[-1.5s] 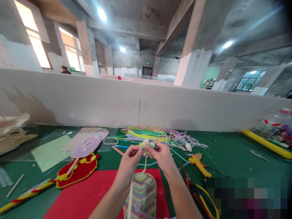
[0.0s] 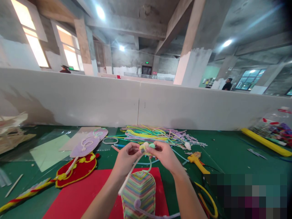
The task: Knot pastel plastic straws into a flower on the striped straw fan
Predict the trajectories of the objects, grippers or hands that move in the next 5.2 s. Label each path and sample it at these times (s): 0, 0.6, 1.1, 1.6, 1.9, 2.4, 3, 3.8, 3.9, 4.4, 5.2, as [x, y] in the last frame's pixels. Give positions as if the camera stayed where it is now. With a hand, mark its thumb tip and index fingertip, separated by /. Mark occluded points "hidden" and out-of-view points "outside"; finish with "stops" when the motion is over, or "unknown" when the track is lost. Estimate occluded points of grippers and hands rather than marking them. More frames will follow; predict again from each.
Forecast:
bunch of pastel pipe-cleaner straws with coiled flower ends: [146, 148] [146, 149] [149, 144] [145, 146] [144, 146] [142, 144] [140, 144] [144, 147] stops
left hand: [145, 151]/[140, 149] [142, 148]/[141, 147] [144, 152]/[146, 144] [145, 148]/[144, 148] [144, 147]/[143, 149] [142, 146]/[142, 147] [142, 146]/[139, 147] [145, 148]/[145, 151] [146, 148]/[145, 151] [147, 150]/[147, 156] [146, 153]/[147, 157]
right hand: [147, 148]/[150, 153] [147, 150]/[148, 153] [149, 144]/[148, 146] [144, 148]/[148, 149] [146, 145]/[147, 147] [148, 150]/[147, 149] [147, 151]/[147, 148] [153, 149]/[152, 150] [154, 149]/[153, 150] [154, 150]/[154, 152] [157, 149]/[157, 152]

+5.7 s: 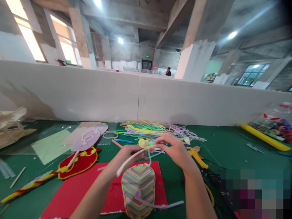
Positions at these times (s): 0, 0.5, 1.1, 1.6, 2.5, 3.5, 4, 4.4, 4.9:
bunch of pastel pipe-cleaner straws with coiled flower ends: [145, 145] [146, 139] [144, 137] [143, 141] [146, 142] [144, 141] [144, 141] [146, 143] [146, 145]
left hand: [145, 153]/[150, 156] [142, 146]/[143, 139] [142, 142]/[143, 141] [143, 141]/[143, 146] [145, 142]/[145, 146] [143, 141]/[143, 142] [143, 141]/[143, 141] [144, 144]/[145, 144] [145, 145]/[145, 146]
right hand: [156, 145]/[153, 144] [159, 141]/[158, 140] [150, 140]/[149, 139] [155, 140]/[153, 141] [158, 140]/[155, 142] [152, 142]/[149, 143] [153, 142]/[150, 143] [152, 140]/[150, 138] [149, 140]/[147, 141]

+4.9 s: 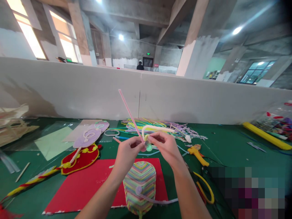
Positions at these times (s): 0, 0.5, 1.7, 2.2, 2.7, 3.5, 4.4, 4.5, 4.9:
left hand: [146, 142]/[146, 143] [144, 142]/[146, 142] [145, 139]/[145, 139] [144, 140]/[144, 141] [146, 141]/[146, 143] [142, 137]/[141, 138] [147, 144]/[147, 144] [148, 145]/[147, 144] [146, 143]/[146, 140]

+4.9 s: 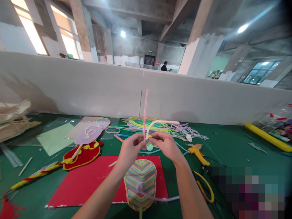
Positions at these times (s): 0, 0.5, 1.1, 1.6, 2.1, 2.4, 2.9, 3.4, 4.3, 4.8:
left hand: [147, 141]/[147, 138] [146, 142]/[146, 138] [146, 141]/[145, 139] [145, 141]/[145, 139] [146, 140]/[146, 140] [146, 141]/[145, 143] [146, 139]/[144, 141] [148, 144]/[146, 145] [149, 146]/[148, 146] [148, 149]/[147, 148]
right hand: [150, 139]/[149, 141] [149, 138]/[147, 141] [148, 137]/[146, 138] [145, 145]/[145, 141] [145, 146]/[145, 141] [145, 149]/[145, 140] [147, 148]/[147, 140] [146, 148]/[147, 140] [152, 147]/[151, 146] [152, 148]/[151, 148]

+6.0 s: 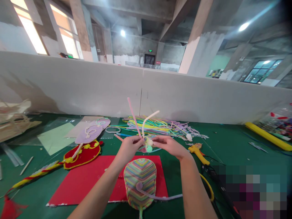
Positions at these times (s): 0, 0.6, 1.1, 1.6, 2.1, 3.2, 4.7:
bunch of pastel pipe-cleaner straws with coiled flower ends: [147, 144] [147, 143] [147, 142] [146, 139] [146, 139] [143, 141] [148, 155]
left hand: [148, 139]/[146, 147] [147, 139]/[147, 144] [146, 140]/[146, 140] [143, 137]/[144, 137] [142, 136]/[143, 138] [143, 134]/[142, 138] [151, 148]/[153, 152]
right hand: [153, 144]/[150, 142] [146, 145]/[147, 146] [147, 143]/[145, 143] [146, 139]/[144, 139] [145, 138]/[144, 139] [149, 144]/[147, 143] [155, 153]/[153, 155]

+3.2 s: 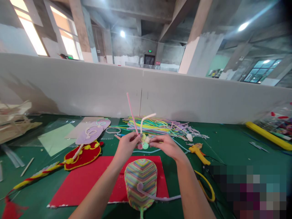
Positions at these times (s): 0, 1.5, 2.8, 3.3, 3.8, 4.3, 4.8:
bunch of pastel pipe-cleaner straws with coiled flower ends: [144, 141] [149, 155] [146, 142] [149, 143] [147, 140] [144, 137] [141, 135]
left hand: [143, 135]/[142, 139] [152, 148]/[154, 152] [148, 139]/[145, 138] [149, 142]/[149, 138] [147, 138]/[145, 138] [142, 134]/[139, 136] [137, 133]/[136, 135]
right hand: [150, 144]/[148, 144] [155, 154]/[154, 156] [154, 138]/[152, 137] [154, 136]/[152, 136] [152, 137]/[150, 138] [144, 141]/[144, 143] [142, 142]/[139, 143]

